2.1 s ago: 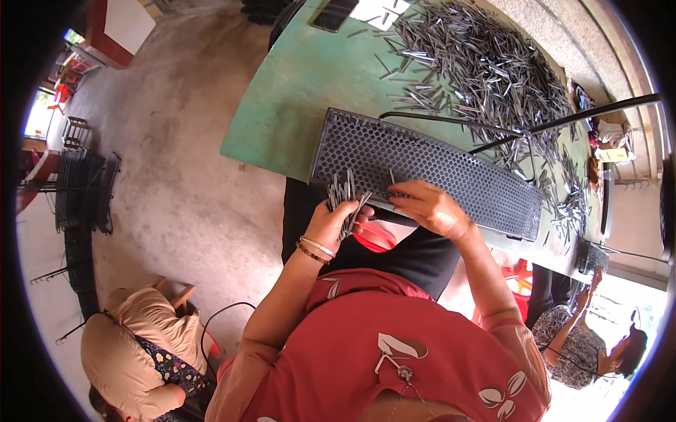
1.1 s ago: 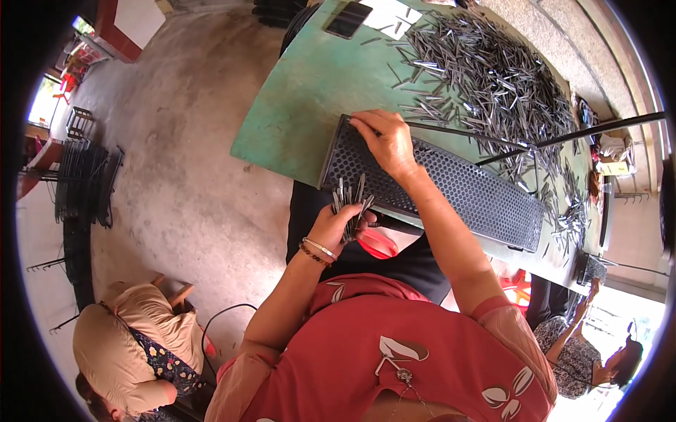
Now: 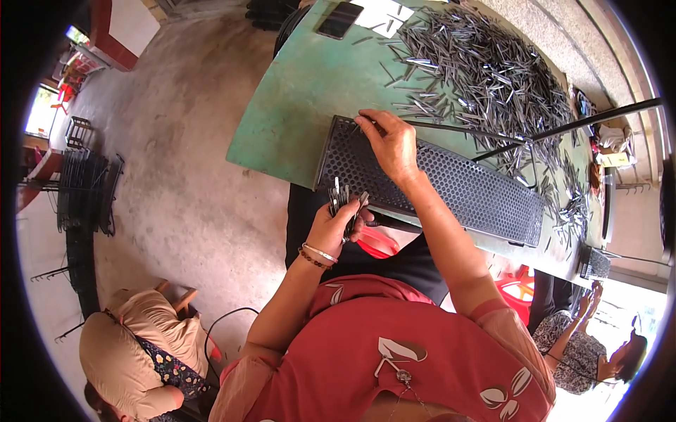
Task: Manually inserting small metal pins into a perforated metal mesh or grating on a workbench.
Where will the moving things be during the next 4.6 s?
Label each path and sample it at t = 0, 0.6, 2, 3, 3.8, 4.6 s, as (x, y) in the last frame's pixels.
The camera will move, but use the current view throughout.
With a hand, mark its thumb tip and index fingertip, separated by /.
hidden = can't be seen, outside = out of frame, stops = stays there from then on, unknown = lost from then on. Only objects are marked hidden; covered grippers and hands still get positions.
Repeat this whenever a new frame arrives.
bundle of thin metal pins: (343, 203) (347, 204) (341, 198) (342, 185) (346, 186) (349, 185)
thin metal pin: (351, 154) (348, 124) hidden hidden hidden hidden
thin metal pin: hidden hidden (367, 145) (373, 171) hidden hidden
left hand: (356, 200)/(366, 205) (361, 211)/(368, 208) (360, 195)/(369, 193) (365, 187)/(365, 189) (366, 184)/(368, 183) (372, 186)/(374, 186)
right hand: (361, 121)/(365, 113) (354, 129)/(356, 119) (377, 128)/(378, 121) (377, 166)/(375, 152) (379, 194)/(378, 192) (496, 98)/(504, 94)

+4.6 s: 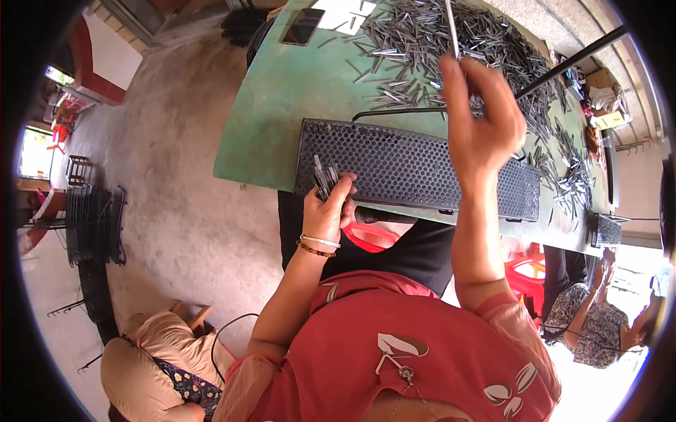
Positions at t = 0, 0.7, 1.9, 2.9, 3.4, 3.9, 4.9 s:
bundle of thin metal pins: (325, 180) (363, 189) (355, 200) (332, 192) (338, 195) stops
thin metal pin: hidden hidden hidden (363, 131) (344, 122) (348, 120) (345, 125)
left hand: (347, 179)/(351, 179) (380, 194)/(387, 187) (369, 211)/(370, 207) (345, 190)/(352, 185) (352, 196)/(360, 191) (355, 199)/(363, 193) (357, 200)/(365, 194)
right hand: (446, 67)/(454, 61) (476, 195)/(475, 180) (376, 199)/(376, 195) (362, 136)/(366, 130) (345, 127)/(348, 120) (346, 125)/(350, 118) (346, 131)/(350, 126)

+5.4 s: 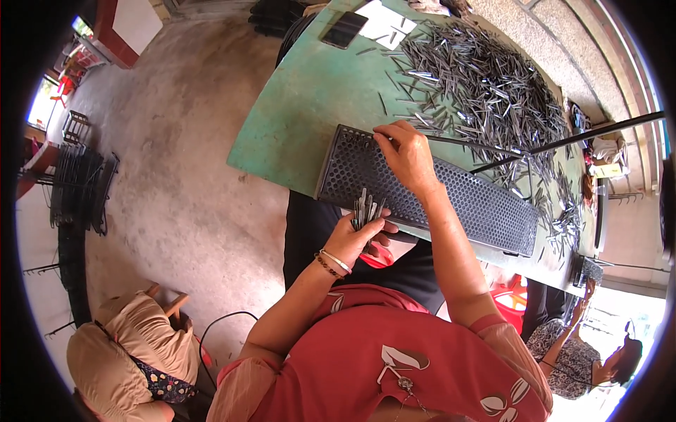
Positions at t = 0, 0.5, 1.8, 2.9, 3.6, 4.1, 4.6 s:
thin metal pin: hidden hidden hidden (391, 209) (395, 140) (391, 140) hidden
left hand: (380, 221)/(387, 214) (379, 221)/(386, 215) (384, 213)/(390, 211) (388, 219)/(393, 213) (386, 225)/(393, 221) (383, 227)/(390, 226) (384, 228)/(389, 232)
right hand: (379, 138)/(379, 132) (380, 141)/(374, 136) (410, 142)/(405, 137) (396, 201)/(393, 202) (400, 146)/(401, 137) (397, 147)/(399, 139) (394, 151)/(396, 143)

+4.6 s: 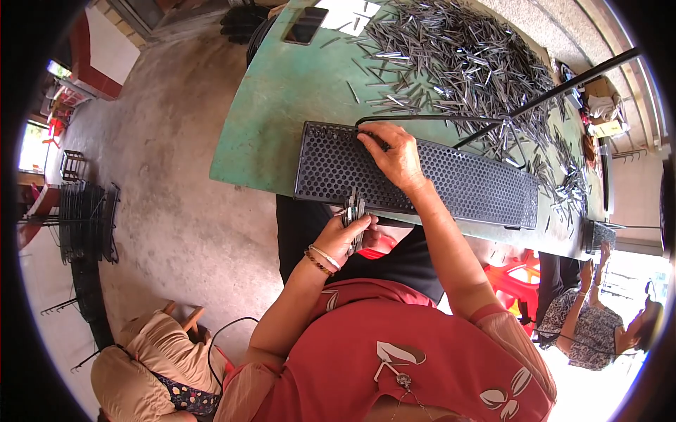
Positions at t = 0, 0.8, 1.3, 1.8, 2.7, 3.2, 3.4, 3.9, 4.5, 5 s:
bundle of thin metal pins: (354, 213) (357, 200) (353, 198) (351, 196) (350, 201) (342, 186) (343, 186) (355, 194) (354, 208) (350, 207)
thin metal pin: hidden hidden (374, 184) (380, 137) (382, 133) hidden hidden hidden hidden hidden
thin metal pin: hidden hidden hidden hidden hidden (365, 185) (369, 184) (389, 132) hidden hidden
left hand: (367, 218)/(374, 221) (372, 208)/(383, 210) (369, 205)/(375, 204) (360, 205)/(369, 204) (360, 208)/(369, 208) (361, 196)/(358, 199) (362, 195)/(359, 198) (368, 202)/(376, 201) (364, 211)/(373, 213) (357, 212)/(368, 216)
right hand: (365, 139)/(365, 130) (370, 191)/(369, 191) (386, 166)/(378, 169) (392, 130)/(389, 122) (383, 138)/(384, 125) (373, 176)/(368, 168) (377, 177)/(373, 172) (392, 135)/(392, 127) (378, 137)/(378, 128) (378, 140)/(379, 132)

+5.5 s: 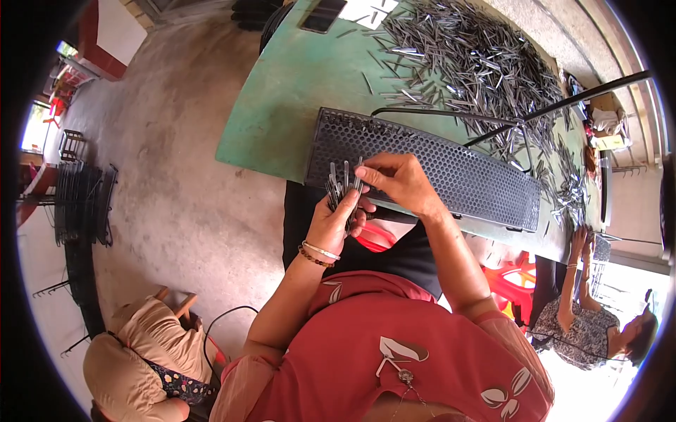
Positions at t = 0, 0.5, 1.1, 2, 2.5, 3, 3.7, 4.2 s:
bundle of thin metal pins: (342, 187) (320, 184) (321, 184) (329, 191) (330, 191) (332, 191) (334, 193) (330, 184)
thin metal pin: (358, 174) (348, 133) (333, 112) (333, 114) hidden hidden hidden hidden
left hand: (352, 190)/(365, 192) (331, 184)/(345, 186) (333, 185)/(347, 187) (342, 193)/(354, 197) (341, 194)/(355, 198) (343, 194)/(356, 198) (346, 196)/(358, 199) (342, 186)/(357, 186)
right hand: (364, 169)/(364, 167) (352, 132)/(351, 125) (336, 119)/(336, 110) (338, 118)/(340, 112) (337, 122)/(338, 113) (333, 123)/(332, 112) (334, 123)/(330, 113) (340, 161)/(339, 159)

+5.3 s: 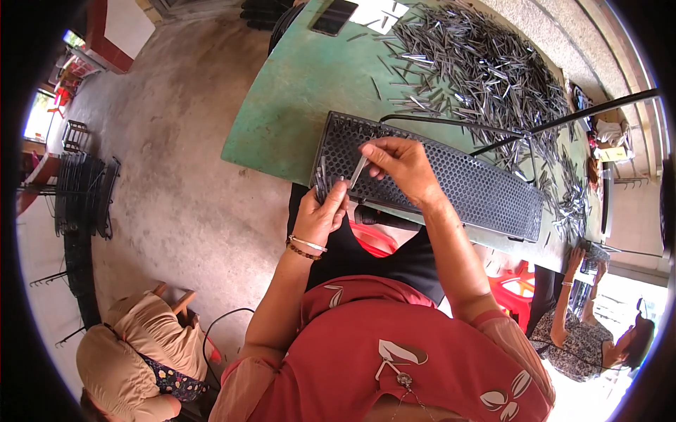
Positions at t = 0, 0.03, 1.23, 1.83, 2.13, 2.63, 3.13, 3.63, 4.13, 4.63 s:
bundle of thin metal pins: (323, 183) (325, 182) (347, 198) (353, 203) (350, 200) (350, 193) (348, 189) (347, 197) (345, 200) (352, 196)
thin metal pin: (358, 170) (357, 172) (352, 120) hidden hidden hidden hidden hidden hidden hidden
thin metal pin: hidden hidden hidden hidden hidden (363, 195) (376, 137) (369, 135) hidden hidden
left hand: (340, 184)/(351, 190) (344, 185)/(352, 191) (362, 205)/(373, 207) (364, 212)/(374, 217) (363, 209)/(372, 210) (365, 198)/(376, 205) (366, 198)/(375, 198) (359, 202)/(367, 215) (356, 202)/(360, 216) (362, 199)/(373, 206)
right hand: (368, 149)/(363, 151) (365, 152)/(361, 154) (358, 125)/(358, 117) (354, 135)/(356, 125) (354, 131)/(356, 121) (367, 186)/(365, 188) (383, 130)/(384, 127) (372, 129)/(373, 122) (367, 136)/(366, 125) (372, 137)/(371, 129)

